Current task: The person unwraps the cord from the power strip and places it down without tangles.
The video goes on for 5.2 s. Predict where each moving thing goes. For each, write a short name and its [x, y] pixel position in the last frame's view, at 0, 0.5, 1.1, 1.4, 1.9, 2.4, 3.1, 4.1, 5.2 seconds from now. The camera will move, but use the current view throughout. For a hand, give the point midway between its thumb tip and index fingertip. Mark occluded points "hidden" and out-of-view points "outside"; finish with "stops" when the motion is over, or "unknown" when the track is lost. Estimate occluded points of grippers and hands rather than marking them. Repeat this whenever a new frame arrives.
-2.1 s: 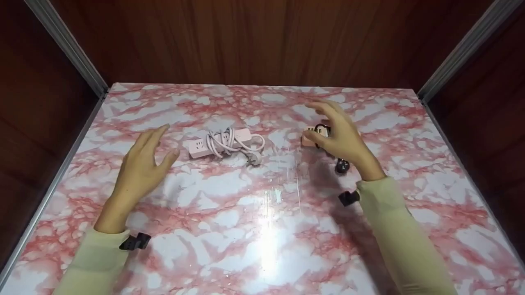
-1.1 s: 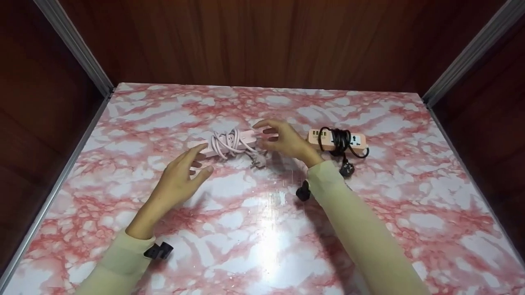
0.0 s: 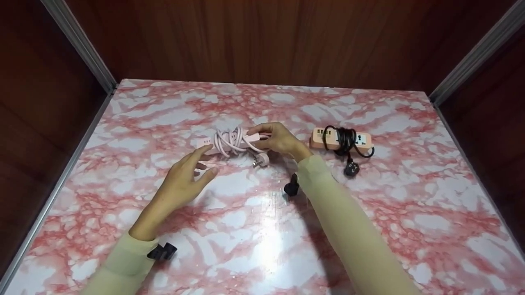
pink power strip with cord: [228, 142] [233, 140] [243, 135] [243, 134] [254, 128] [256, 129] [256, 129] [269, 111] [280, 106]
left hand: [219, 155] [225, 158] [254, 160] [256, 162] [263, 162] [268, 152] [267, 158] [272, 149] [262, 142]
right hand: [255, 137] [259, 134] [267, 131] [268, 130] [278, 127] [279, 128] [278, 130] [296, 116] [311, 112]

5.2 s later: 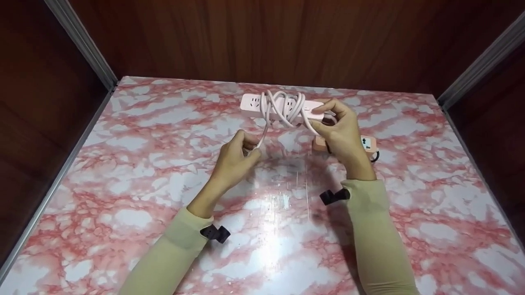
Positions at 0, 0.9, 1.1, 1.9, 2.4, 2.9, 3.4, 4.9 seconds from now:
pink power strip with cord: [281, 107] [288, 113] [288, 114] [283, 119] [285, 113] [289, 107] [293, 104] [298, 99]
left hand: [263, 144] [251, 135] [245, 130] [230, 114] [228, 111] [229, 116] [239, 133] [215, 184]
right hand: [314, 114] [324, 118] [323, 120] [317, 122] [319, 119] [321, 114] [326, 111] [332, 109]

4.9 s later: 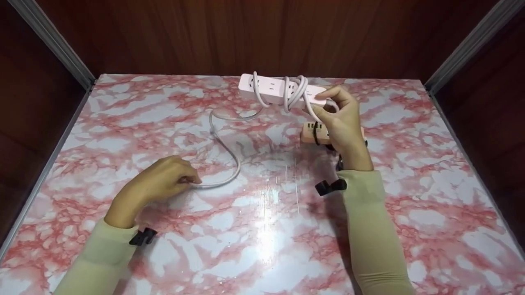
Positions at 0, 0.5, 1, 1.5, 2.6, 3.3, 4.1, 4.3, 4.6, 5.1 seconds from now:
pink power strip with cord: [281, 91] [280, 92] [278, 93] [278, 93] [276, 95] [274, 101] [272, 105] [272, 105] [273, 105] [275, 102]
left hand: [201, 183] [169, 185] [182, 166] [218, 125] [233, 126] [229, 118] [214, 103] [213, 101] [211, 98] [211, 94]
right hand: [317, 100] [315, 101] [314, 102] [314, 101] [313, 102] [310, 107] stops

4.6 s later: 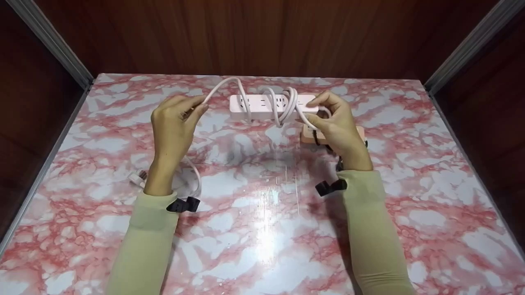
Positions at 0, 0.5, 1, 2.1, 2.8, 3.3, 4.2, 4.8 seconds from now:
pink power strip with cord: [273, 105] [276, 102] [279, 98] [280, 94] stops
left hand: [211, 98] [211, 94] [216, 86] [213, 131] [216, 154] [222, 163] [224, 137] [240, 121]
right hand: [309, 109] [310, 106] [313, 103] [315, 101] stops

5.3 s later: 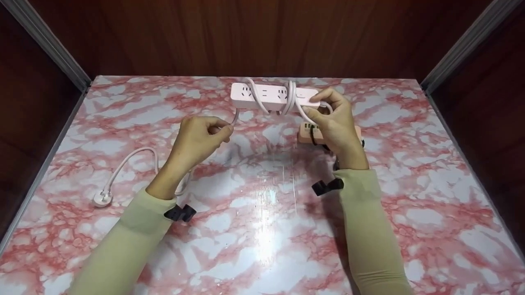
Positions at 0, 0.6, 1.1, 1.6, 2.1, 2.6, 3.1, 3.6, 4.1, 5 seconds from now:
left hand: [237, 126] [228, 115] [221, 97] [218, 84] [214, 91] [209, 118] [210, 146] [207, 159] [204, 166] [233, 147]

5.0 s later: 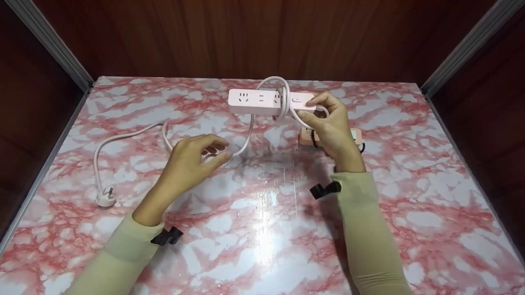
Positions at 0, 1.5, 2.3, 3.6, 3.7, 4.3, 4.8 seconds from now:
left hand: [234, 148] [247, 140] [228, 108] [217, 83] [216, 88] [213, 125] [213, 149]

